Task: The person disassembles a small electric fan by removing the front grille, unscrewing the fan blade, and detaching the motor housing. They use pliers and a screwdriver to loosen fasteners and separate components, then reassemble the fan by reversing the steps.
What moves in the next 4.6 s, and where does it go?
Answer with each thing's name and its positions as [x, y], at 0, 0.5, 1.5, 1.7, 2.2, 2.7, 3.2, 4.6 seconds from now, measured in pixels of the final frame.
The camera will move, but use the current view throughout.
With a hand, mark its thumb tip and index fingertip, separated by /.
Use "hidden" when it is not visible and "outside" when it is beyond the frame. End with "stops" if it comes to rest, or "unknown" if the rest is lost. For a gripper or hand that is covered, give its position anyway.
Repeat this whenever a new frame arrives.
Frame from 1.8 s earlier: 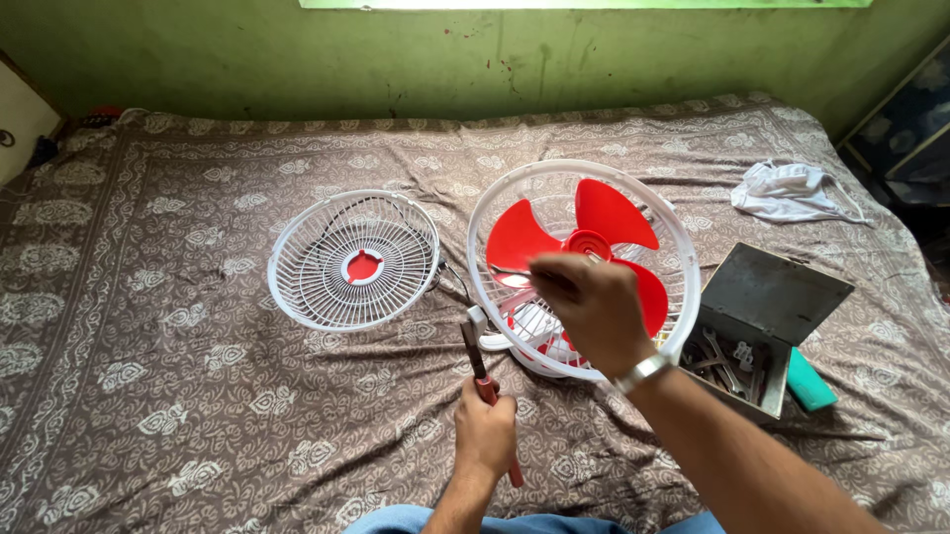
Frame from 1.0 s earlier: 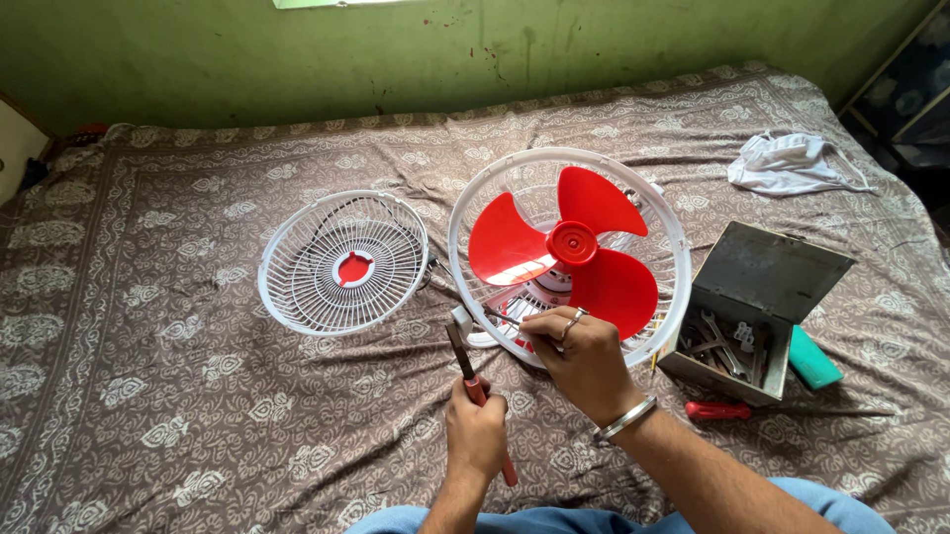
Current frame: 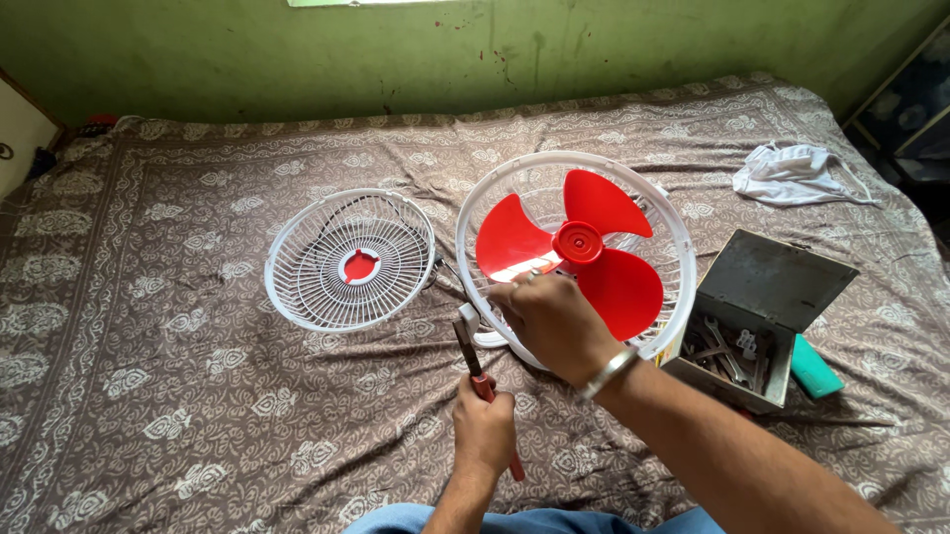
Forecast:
white table fan with red blades: [576, 261] [576, 261] [576, 261] [576, 261] [576, 261] [576, 261] [576, 261] [604, 271]
red-handled pliers: [484, 389] [484, 389] [486, 391] [486, 394] [475, 395] [472, 391] [476, 391] [503, 396]
left hand: [501, 392]/[489, 386] [501, 391]/[489, 384] [502, 393]/[492, 384] [502, 397]/[493, 388] [495, 399]/[489, 391] [494, 398]/[489, 391] [498, 399]/[490, 389] [519, 398]/[509, 391]
right hand: [502, 305]/[489, 297] [472, 240]/[476, 246] [537, 228]/[540, 224] [596, 303]/[582, 289] [645, 418]/[641, 392] [615, 449]/[608, 412] [616, 448]/[607, 408] [657, 359]/[674, 326]

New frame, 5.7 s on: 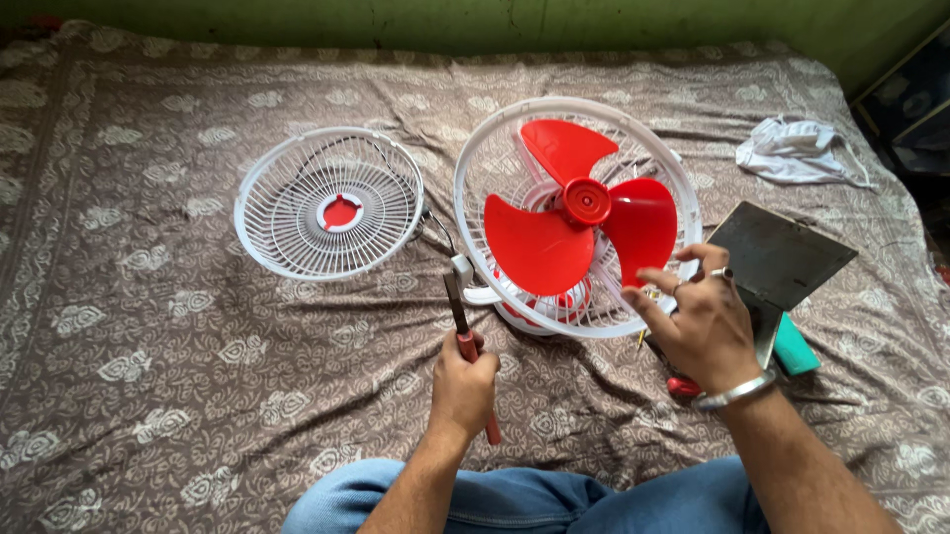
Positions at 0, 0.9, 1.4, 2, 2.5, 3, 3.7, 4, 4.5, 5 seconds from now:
white table fan with red blades: [577, 220] [578, 216] [574, 217] [576, 219] [568, 214] [567, 211] [578, 186] [579, 192] [652, 273] [635, 269]
red-handled pliers: [469, 350] [465, 348] [463, 349] [464, 351] [466, 354] [469, 349] [463, 334] [463, 338] [489, 352] [474, 355]
left hand: [486, 352]/[478, 344] [486, 353]/[477, 345] [485, 352]/[476, 345] [486, 353]/[477, 346] [487, 356]/[479, 346] [491, 354]/[483, 344] [489, 340]/[479, 333] [490, 338]/[479, 332] [513, 353]/[501, 341] [498, 363]/[490, 352]
right hand: [628, 300]/[648, 274] [653, 270]/[704, 239] [654, 274]/[687, 237] [683, 294]/[673, 301] [638, 301]/[635, 303] [588, 268]/[610, 279] [662, 66]/outside [624, 85]/[622, 38] [766, 341]/[788, 310] [759, 325]/[756, 275]

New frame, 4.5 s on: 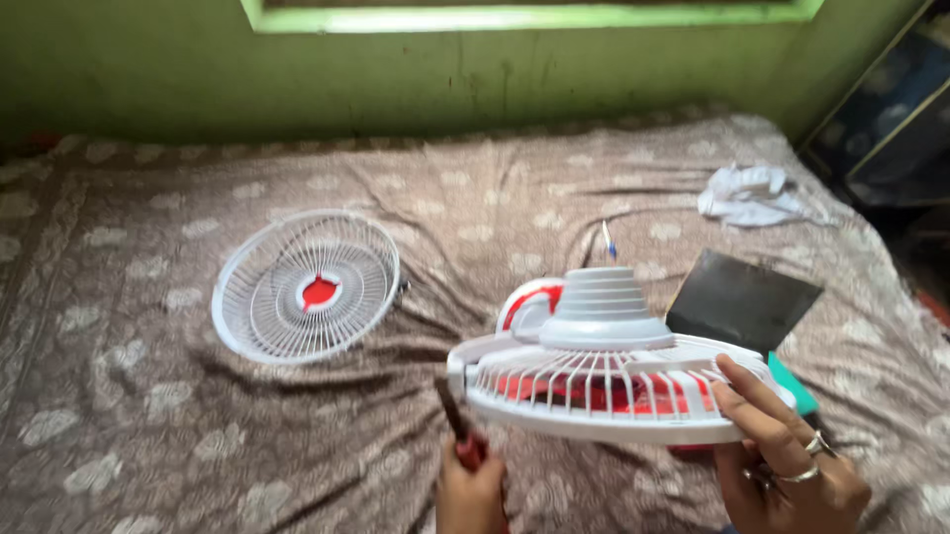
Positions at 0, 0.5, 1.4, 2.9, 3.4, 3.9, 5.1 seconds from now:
white table fan with red blades: [601, 363] [584, 361] [556, 292] [558, 268] [558, 268] [558, 268] [517, 276]
red-handled pliers: [471, 451] [466, 467] [418, 452] [425, 451] [483, 466] [478, 463] [505, 474]
left hand: [494, 450]/[482, 438] [480, 463]/[472, 451] [456, 440]/[447, 430] [465, 443]/[460, 428] [507, 475]/[508, 431] [507, 459]/[503, 431] [422, 323]/[407, 295]
right hand: [713, 421]/[721, 390] [699, 408]/[685, 361] [622, 264]/[631, 236] [557, 429]/[568, 421] [522, 392]/[513, 383] [525, 383]/[518, 377] [617, 302]/[609, 306]

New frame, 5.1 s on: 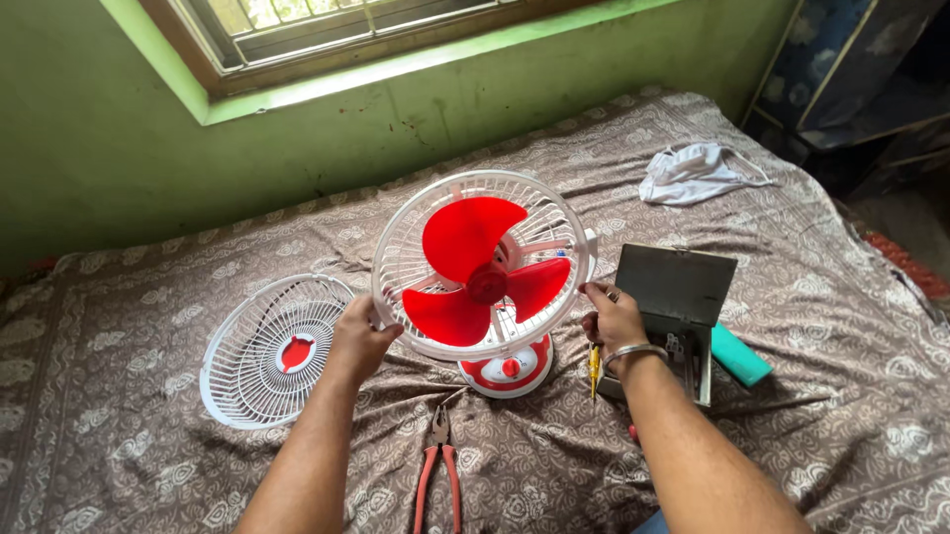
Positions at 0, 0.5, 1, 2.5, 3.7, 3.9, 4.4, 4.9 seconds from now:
white table fan with red blades: [484, 276] [517, 279] [528, 274] [509, 286] [529, 290] stops
left hand: [406, 329]/[391, 306] [443, 344]/[413, 320] [458, 341]/[428, 332] [465, 381]/[431, 354] [477, 389]/[444, 360] stops
right hand: [590, 287]/[584, 291] [600, 278]/[594, 282] [574, 278]/[574, 277] [502, 348]/[503, 342] [476, 353]/[471, 352] [471, 361]/[467, 353] stops

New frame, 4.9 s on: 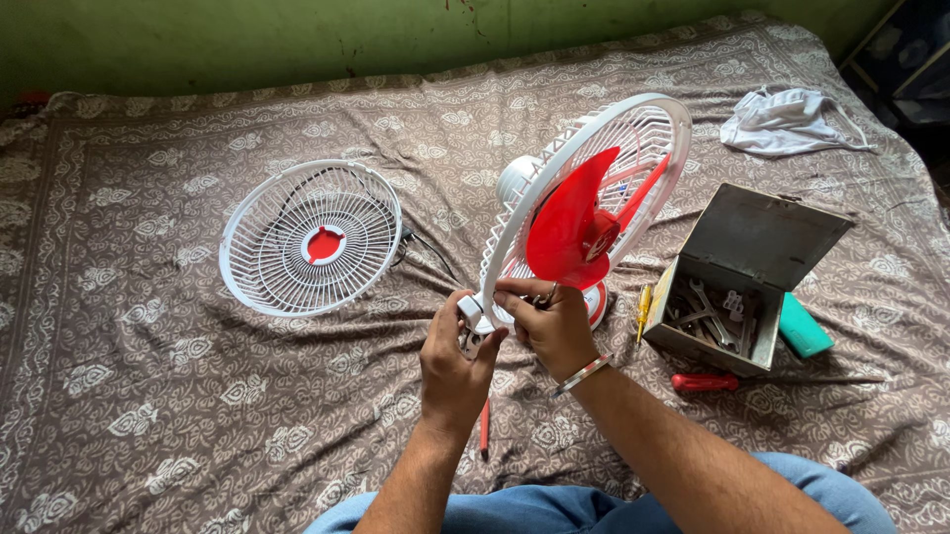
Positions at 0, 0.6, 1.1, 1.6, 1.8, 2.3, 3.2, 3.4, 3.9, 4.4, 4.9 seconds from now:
right hand: [501, 298]/[493, 289] [502, 296]/[498, 293] [503, 295]/[497, 300] [501, 299]/[500, 290] [503, 297]/[502, 292] [500, 298]/[500, 296] [505, 296]/[502, 293] [504, 294]/[503, 297] [504, 294]/[498, 296] [507, 294]/[510, 302] [510, 290]/[508, 301]

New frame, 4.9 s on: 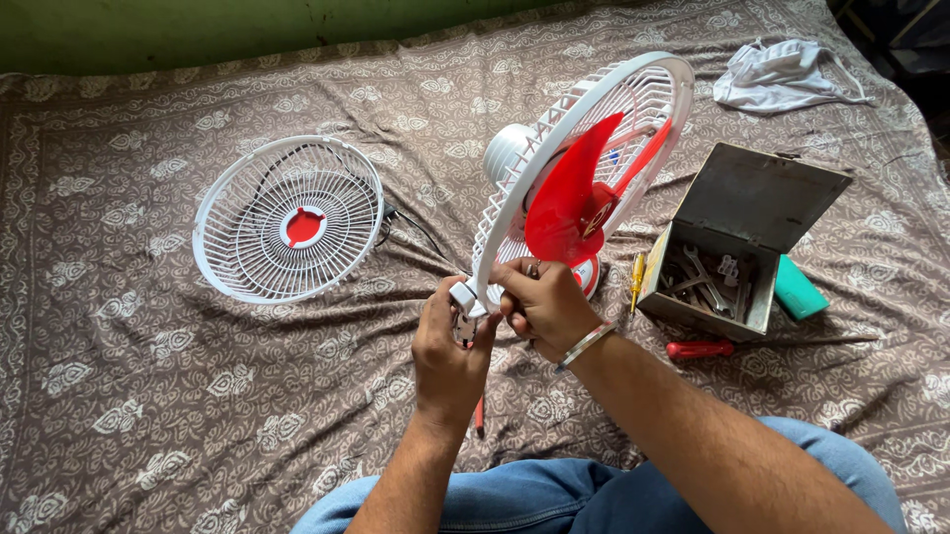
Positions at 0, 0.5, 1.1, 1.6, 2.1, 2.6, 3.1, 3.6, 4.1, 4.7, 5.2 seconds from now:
small metal wrench: hidden [533, 307] [531, 303] hidden hidden hidden [515, 283] [505, 277] [502, 292] [500, 267] [499, 257]
left hand: [499, 311]/[461, 279] [496, 308]/[460, 278] [496, 310]/[458, 276] [501, 311]/[463, 278] [500, 311]/[462, 278] [495, 311]/[455, 277] [454, 301]/[449, 269] stops
right hand: [496, 267]/[495, 279] [522, 276]/[501, 277] [520, 281]/[496, 276] [496, 271]/[489, 281] [489, 269]/[488, 282] [502, 279]/[498, 292] [516, 289]/[521, 272] [512, 282]/[521, 272] [501, 297]/[513, 291] [487, 266]/[500, 265] [483, 256]/[491, 249]

